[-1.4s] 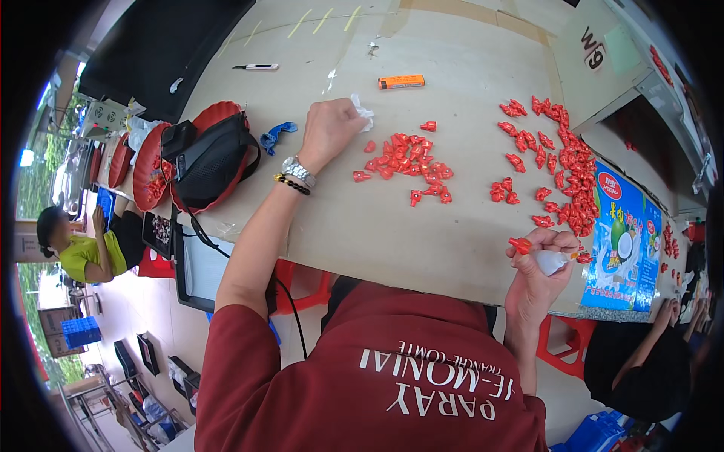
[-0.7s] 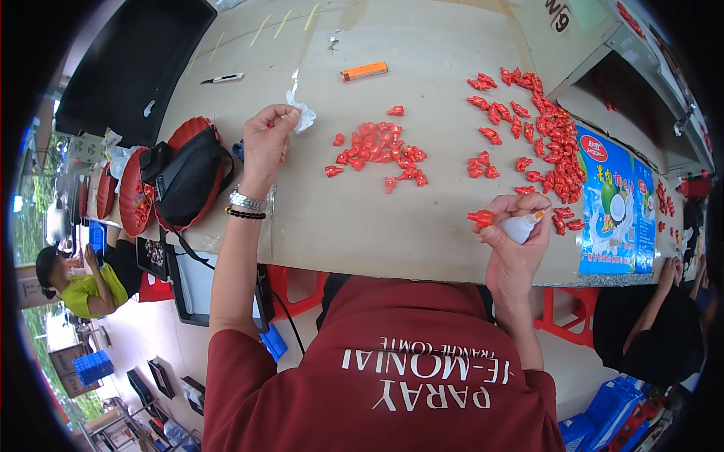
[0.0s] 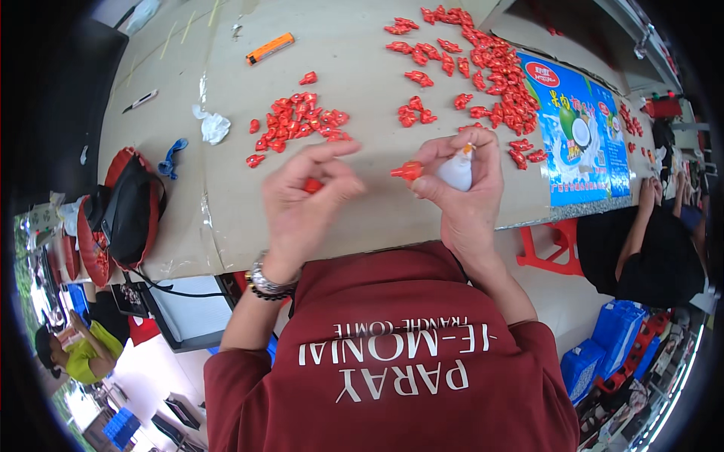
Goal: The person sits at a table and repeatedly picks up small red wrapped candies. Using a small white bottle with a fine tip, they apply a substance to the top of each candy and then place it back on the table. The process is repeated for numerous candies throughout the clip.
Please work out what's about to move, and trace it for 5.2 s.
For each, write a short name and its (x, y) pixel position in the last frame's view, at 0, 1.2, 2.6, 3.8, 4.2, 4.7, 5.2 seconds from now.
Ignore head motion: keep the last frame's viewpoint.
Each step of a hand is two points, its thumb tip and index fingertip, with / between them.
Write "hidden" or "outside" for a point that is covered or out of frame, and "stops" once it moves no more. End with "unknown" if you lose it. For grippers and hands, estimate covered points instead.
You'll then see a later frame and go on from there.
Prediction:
small white glue bottle: (457, 171) (448, 177) (438, 182) (436, 183) (444, 185) stops
long red plastic figure: (407, 172) (482, 152) stops
handful of small red pieces: (313, 185) (359, 211) (361, 215) (362, 217) (361, 213) (357, 217) (353, 217)
left hand: (357, 180)/(352, 147) (356, 154)/(378, 165) (356, 155)/(382, 179) (354, 159)/(379, 183) (357, 156)/(379, 172) (360, 165)/(371, 164) (363, 165)/(368, 161)
right hand: (413, 183)/(458, 142) (449, 188)/(461, 168) (441, 195)/(451, 175) (445, 193)/(449, 177) (443, 200)/(458, 181) stops

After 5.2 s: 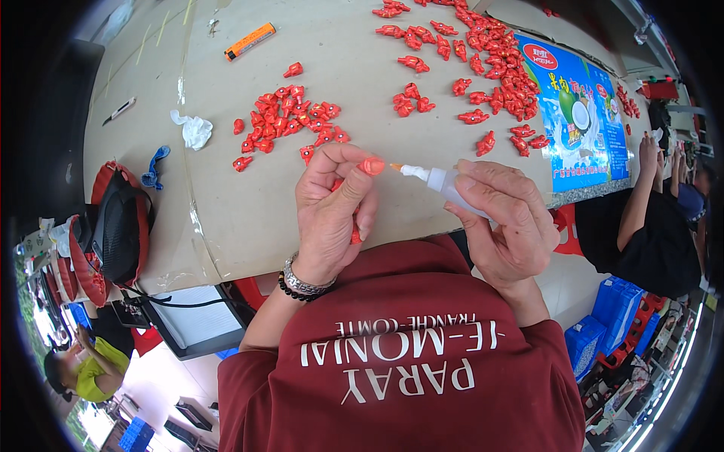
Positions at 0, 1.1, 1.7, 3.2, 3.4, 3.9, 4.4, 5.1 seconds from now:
small white glue bottle: (450, 185) (493, 152) (470, 99) (449, 178) (443, 193) (446, 204) (449, 203) (438, 200)
red plastic head piece: (372, 166) (366, 160) (358, 171) (381, 178) (383, 180) (388, 183) stops
red plastic body piece: (425, 105) (425, 105) (425, 105) (395, 175) (394, 177) (398, 181) stops
handful of small red pieces: (353, 220) (351, 219) (343, 220) (341, 199) (342, 201) (345, 205) (352, 206) (356, 204)
left hand: (359, 163)/(364, 158) (350, 161)/(361, 158) (337, 172)/(352, 166) (370, 181)/(373, 182) (374, 181)/(375, 183) (382, 187)/(378, 185) (386, 195)/(384, 196) (388, 191)/(386, 192)
right hand: (451, 198)/(465, 185) (476, 166)/(498, 116) (445, 105)/(450, 89) (405, 180)/(406, 165) (403, 183)/(407, 166) (411, 187)/(414, 174) (405, 198)/(411, 185) (396, 195)/(408, 185)

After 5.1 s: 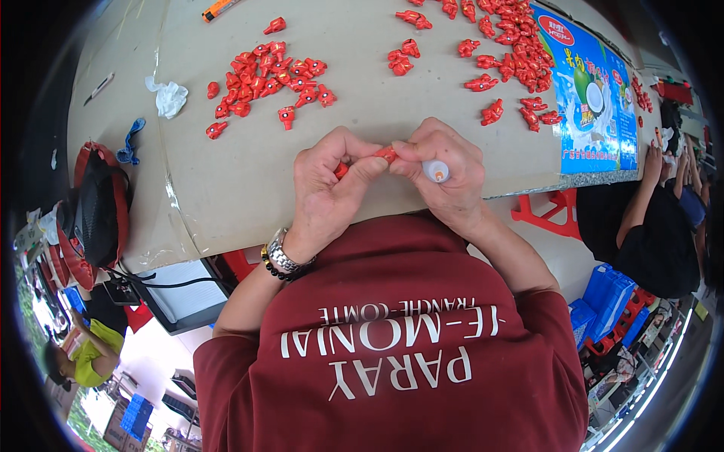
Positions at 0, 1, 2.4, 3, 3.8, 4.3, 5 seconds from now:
small white glue bottle: (436, 171) (448, 148) (442, 136) (441, 136) (435, 134) (440, 130) (443, 151)
handful of small red pieces: (342, 172) (339, 184) (348, 203) (351, 207) (351, 205) (351, 203) (346, 195)
left hand: (378, 158)/(376, 159) (371, 137)/(376, 139) (369, 143)/(375, 145) (376, 152)/(379, 158) (374, 148)/(377, 157) (373, 147)/(376, 155) (375, 147)/(381, 148)
right hand: (388, 163)/(402, 152) (399, 152)/(404, 137) (399, 146)/(401, 134) (401, 150)/(403, 146) (396, 147)/(398, 142) (403, 145)/(404, 143) (394, 157)/(405, 138)

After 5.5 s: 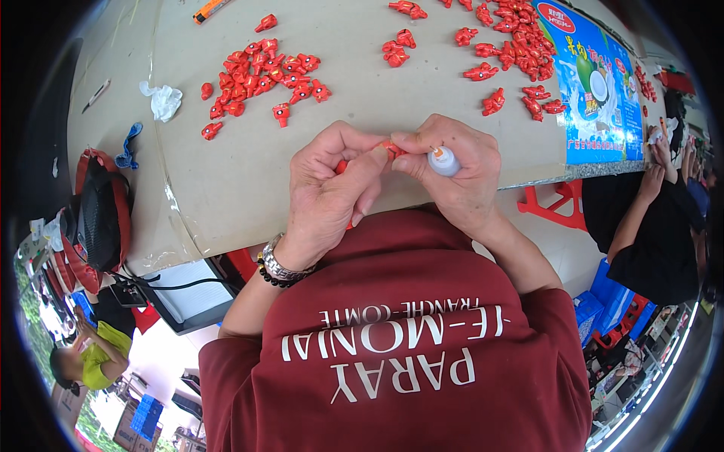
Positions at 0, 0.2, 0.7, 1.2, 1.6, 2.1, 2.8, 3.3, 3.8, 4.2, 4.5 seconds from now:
small white glue bottle: (442, 160) (441, 157) (507, 112) (453, 131) (530, 124) (482, 121) (453, 135) (441, 137) stops
red plastic head piece: (385, 149) (385, 145) (469, 94) (455, 102) stops
red plastic body piece: (395, 149) (396, 147) (482, 94) (464, 96) stops
red plastic head piece: hidden hidden hidden (345, 132) (365, 135) (361, 129) (349, 122) (352, 128) stops
handful of small red pieces: (343, 175) (342, 167) (330, 186) (329, 192) (341, 199) stops
left hand: (376, 150)/(382, 149) (376, 149)/(381, 146) (350, 132)/(367, 110) (345, 132)/(362, 123) (358, 130)/(386, 115) (352, 134)/(375, 112) (334, 124)/(365, 128) (336, 122)/(372, 139) (334, 123)/(371, 142) (336, 118)/(367, 131) (338, 123)/(367, 131)
right hand: (390, 163)/(414, 151) (393, 157)/(409, 141) (480, 105)/(487, 87) (470, 128)/(460, 107) (491, 120)/(506, 89) (469, 138)/(480, 104) (459, 145)/(469, 126) (442, 156)/(456, 132) (448, 149)/(455, 132) (447, 157)/(465, 137) (444, 155)/(460, 134)

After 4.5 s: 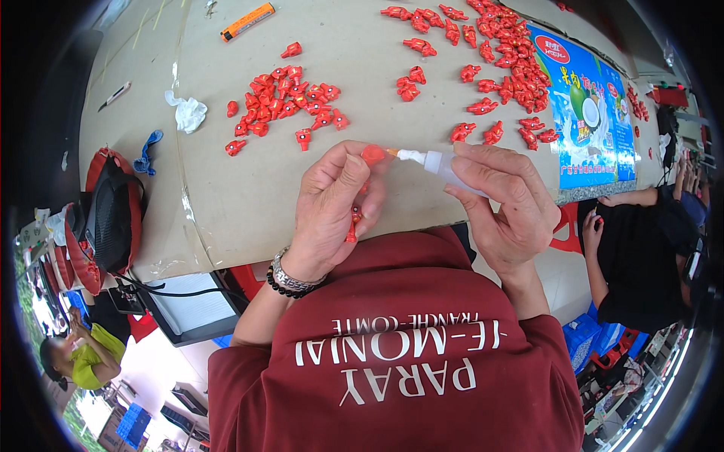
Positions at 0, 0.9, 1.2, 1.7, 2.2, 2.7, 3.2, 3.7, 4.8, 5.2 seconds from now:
small white glue bottle: (450, 167) (455, 179) (450, 178) (448, 179) (448, 183) (490, 151) (460, 82) (439, 121) (456, 132) (449, 153)
red plastic head piece: (373, 155) (369, 159) (369, 162) (363, 162) (361, 164) (355, 158) (352, 164) (350, 167) (362, 161) (360, 163)
red plastic body piece: (408, 94) (408, 94) (408, 94) (408, 94) (408, 94) (408, 94) (408, 94) (412, 114) (403, 139) (391, 156)
handful of small red pieces: (355, 216) (337, 182) (338, 183) (332, 182) (329, 184) (332, 185) (337, 221) (333, 226) (341, 227) (340, 228)
left hand: (357, 151)/(381, 159) (371, 167)/(365, 150) (373, 170)/(362, 152) (369, 171)/(356, 149) (367, 172)/(353, 152) (360, 168)/(346, 148) (349, 170)/(347, 160) (346, 174)/(346, 161) (353, 168)/(359, 163) (351, 163)/(363, 157)
right hand: (449, 183)/(464, 165) (455, 194)/(473, 180) (451, 194)/(468, 180) (450, 195)/(467, 182) (461, 192)/(465, 181) (476, 166)/(494, 118) (437, 90)/(439, 69) (437, 119)/(433, 108) (412, 137)/(415, 131) (402, 161)/(402, 147)

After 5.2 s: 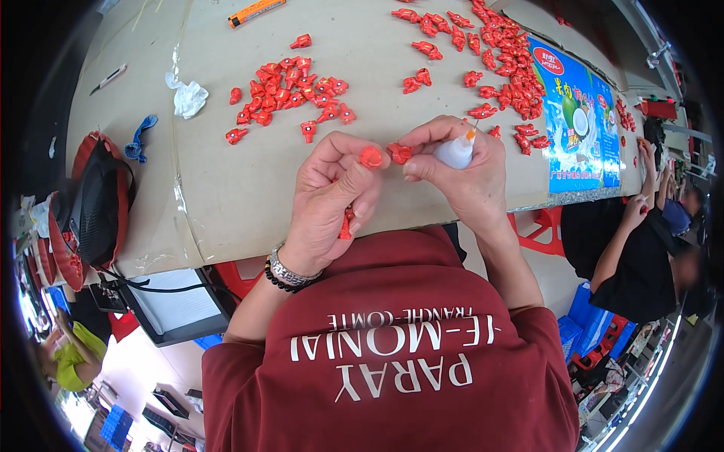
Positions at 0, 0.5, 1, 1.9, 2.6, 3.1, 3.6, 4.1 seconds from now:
small white glue bottle: (455, 153) (469, 145) (460, 150) (448, 160) (452, 155) (438, 161) (434, 170) (432, 173)
red plastic head piece: (370, 157) (385, 165) (389, 169) (391, 173) (390, 159) (379, 166) (376, 170) (376, 171)
red plastic body piece: (399, 153) (410, 162) (406, 167) (404, 171) (410, 156) (395, 164) stops
handful of small red pieces: (347, 221) (344, 184) (345, 186) hidden (353, 225) hidden hidden hidden
left hand: (362, 156)/(372, 152) (382, 174)/(378, 161) (384, 178)/(375, 167) (390, 177)/(382, 171) (376, 152)/(382, 154) (377, 169)/(378, 169) stops
right hand: (409, 159)/(410, 145) (419, 152)/(424, 157) (409, 156)/(419, 164) (405, 161)/(416, 171) (408, 161)/(411, 148) (399, 164)/(404, 168) (394, 168)/(401, 173) (391, 169)/(400, 171)

